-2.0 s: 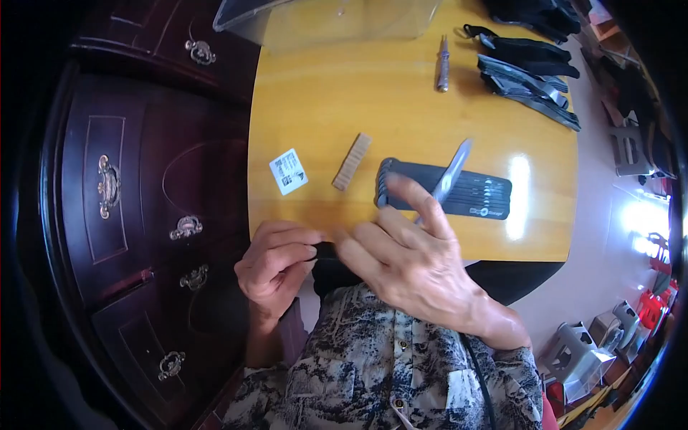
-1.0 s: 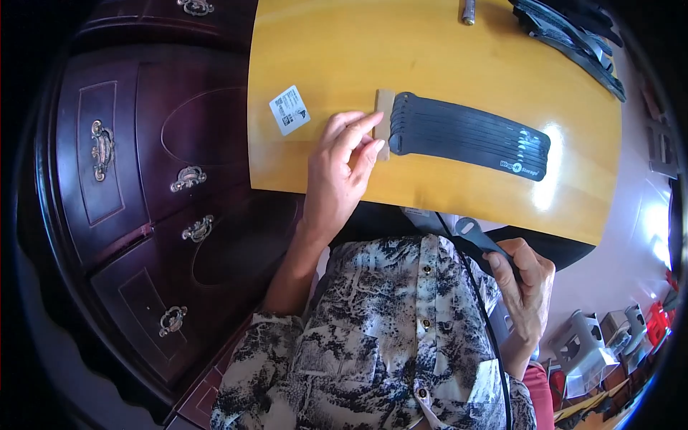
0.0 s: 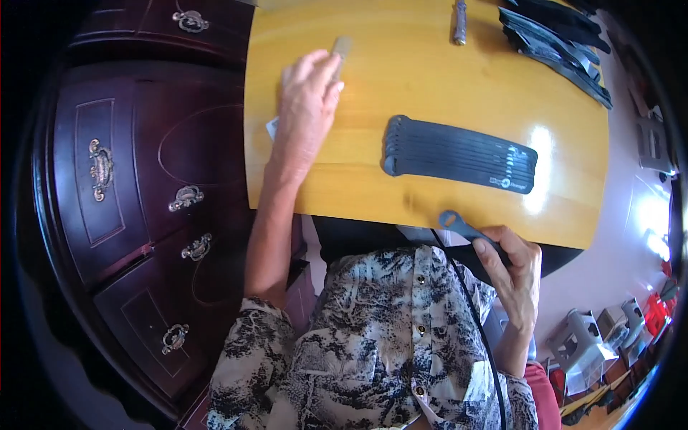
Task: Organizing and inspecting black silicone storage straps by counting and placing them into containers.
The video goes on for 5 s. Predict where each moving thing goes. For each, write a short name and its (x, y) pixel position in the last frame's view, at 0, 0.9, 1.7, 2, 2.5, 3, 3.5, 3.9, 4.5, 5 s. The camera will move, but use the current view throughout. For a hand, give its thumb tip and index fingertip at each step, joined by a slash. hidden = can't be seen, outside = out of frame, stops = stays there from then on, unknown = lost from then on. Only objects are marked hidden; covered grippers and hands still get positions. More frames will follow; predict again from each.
single black strap: (489, 243) (459, 196) (458, 184) (459, 183) (461, 183) (459, 182) (458, 182) (459, 181) (456, 182) (449, 184)
left hand: (344, 89)/(339, 61) (386, 186)/(390, 176) (387, 175)/(383, 173) (391, 173)/(384, 172) (391, 173)/(385, 171) (388, 171)/(379, 171) (382, 171)/(373, 171) (381, 171)/(372, 171) (375, 171)/(367, 171) (373, 172)/(364, 173)
right hand: (478, 243)/(482, 240) (527, 216)/(517, 217) (534, 203)/(531, 208) (534, 202)/(533, 208) (533, 202)/(531, 207) (533, 201)/(530, 207) (529, 200)/(527, 208) stops

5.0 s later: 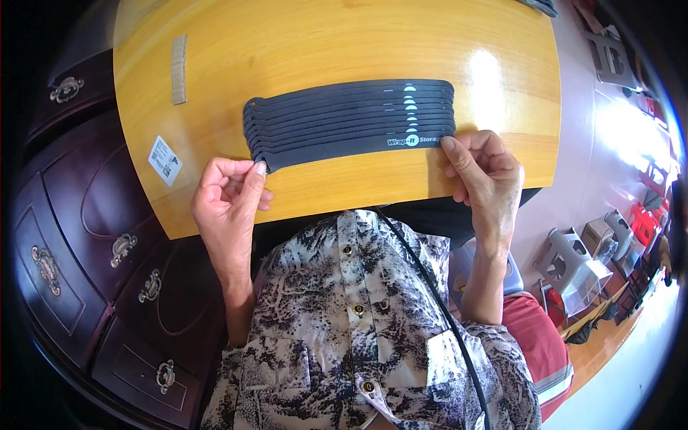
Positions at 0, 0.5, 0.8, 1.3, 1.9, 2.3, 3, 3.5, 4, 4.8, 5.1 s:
single black strap: (353, 147) (350, 150) (352, 150) (354, 133) hidden hidden hidden hidden hidden hidden hidden
left hand: (261, 165)/(251, 170) (259, 168)/(250, 173) (260, 166)/(249, 171) (265, 150)/(256, 149) (337, 172)/(329, 108) (321, 160)/(315, 95) (382, 142)/(391, 77) (324, 131)/(323, 69) (293, 141)/(268, 78) (325, 144)/(314, 84) (343, 152)/(329, 88)

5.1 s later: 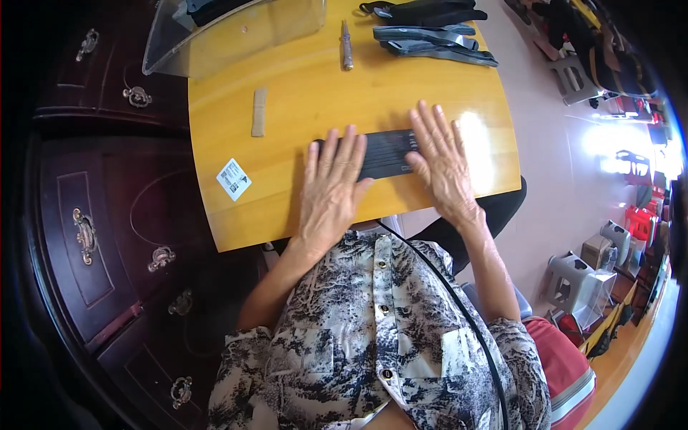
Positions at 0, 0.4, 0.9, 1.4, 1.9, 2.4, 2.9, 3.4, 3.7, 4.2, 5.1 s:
sheet of overlapping black straps: (382, 154) (382, 154) (377, 162) (361, 165) (349, 165) (332, 170) (263, 173) (231, 171) (235, 183) (279, 165) (347, 140)
left hand: (370, 182)/(362, 135) (400, 179)/(402, 137) unknown
right hand: (406, 155)/(414, 111) (420, 162)/(421, 129) (425, 151)/(437, 139) (407, 182)/(406, 173) (374, 171)/(381, 169) (419, 139)/(404, 152) (397, 157)/(399, 154) (395, 159)/(397, 154) (351, 182)/(360, 144) (353, 170)/(343, 176) (410, 152)/(401, 139)

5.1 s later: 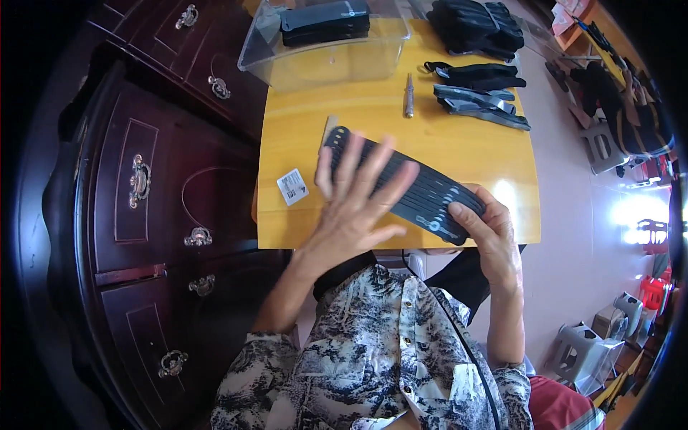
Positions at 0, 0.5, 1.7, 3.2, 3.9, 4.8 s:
sheet of overlapping black straps: (404, 185) (384, 186) (455, 116) (435, 181) (421, 181) (421, 181)
stack of black strap sheets: (325, 23) (325, 23) (322, 35) (322, 36) (324, 37) (333, 40)
left hand: (399, 233)/(413, 164) (336, 175)/(345, 174) (273, 40)/(274, 31) (326, 48)/(338, 20) (344, 13)/(326, 19) (355, 19)/(349, 30)
right hand: (454, 204)/(448, 193) (446, 193)/(442, 193) (518, 142)/(513, 144) (481, 191)/(476, 196) (398, 64)/(400, 56) (341, 74)/(321, 67)

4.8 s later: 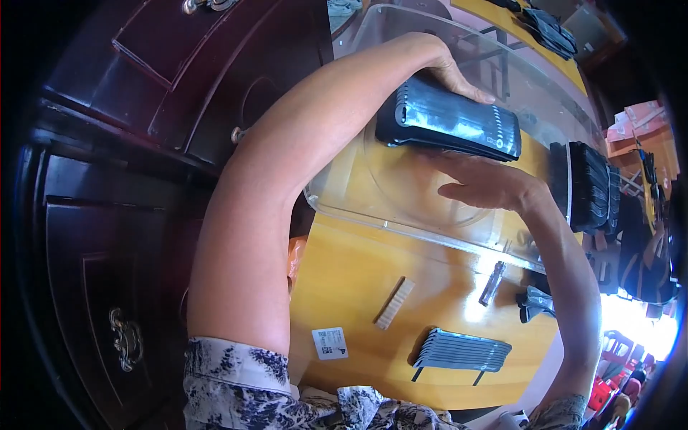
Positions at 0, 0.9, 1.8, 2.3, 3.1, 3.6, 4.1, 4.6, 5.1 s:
sheet of overlapping black straps: (463, 350) (463, 350) (465, 356) (472, 414) (512, 347) (529, 217) (489, 103) (461, 92) (457, 99)
stack of black strap sheets: (451, 121) (457, 138) stops
left hand: (493, 110)/(460, 94) (497, 116)/(476, 69) (552, 293)/(528, 239) (401, 347)/(381, 335) (432, 334)/(391, 306) (465, 186)/(467, 83) (433, 73)/(408, 55) (406, 64)/(398, 42) (405, 70)/(393, 56)
right hand: (445, 188)/(420, 153) (490, 207)/(476, 187) (486, 361)/(496, 352) (497, 412)/(506, 405) (543, 372)/(553, 346) (556, 252)/(580, 212) (550, 149)/(545, 112) (503, 117)/(505, 93) (501, 118)/(500, 92)

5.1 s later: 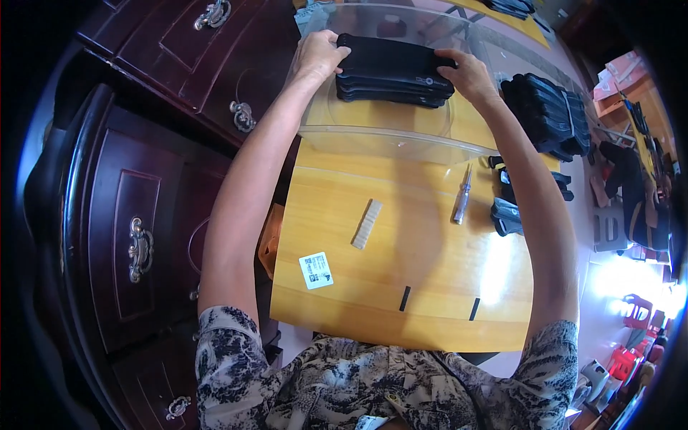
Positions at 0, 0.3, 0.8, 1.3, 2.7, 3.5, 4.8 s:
left hand: (350, 48)/(343, 41) (350, 49)/(340, 42) (350, 55)/(340, 54) (360, 52)/(353, 26) (369, 81)/(383, 43) (498, 207)/(495, 182) (482, 238)/(487, 211)
right hand: (440, 67)/(436, 49) (438, 69)/(435, 51) (437, 73)/(433, 55) (438, 73)/(428, 60) (511, 96)/(508, 79) (515, 257)/(516, 248) (535, 202)/(542, 177)

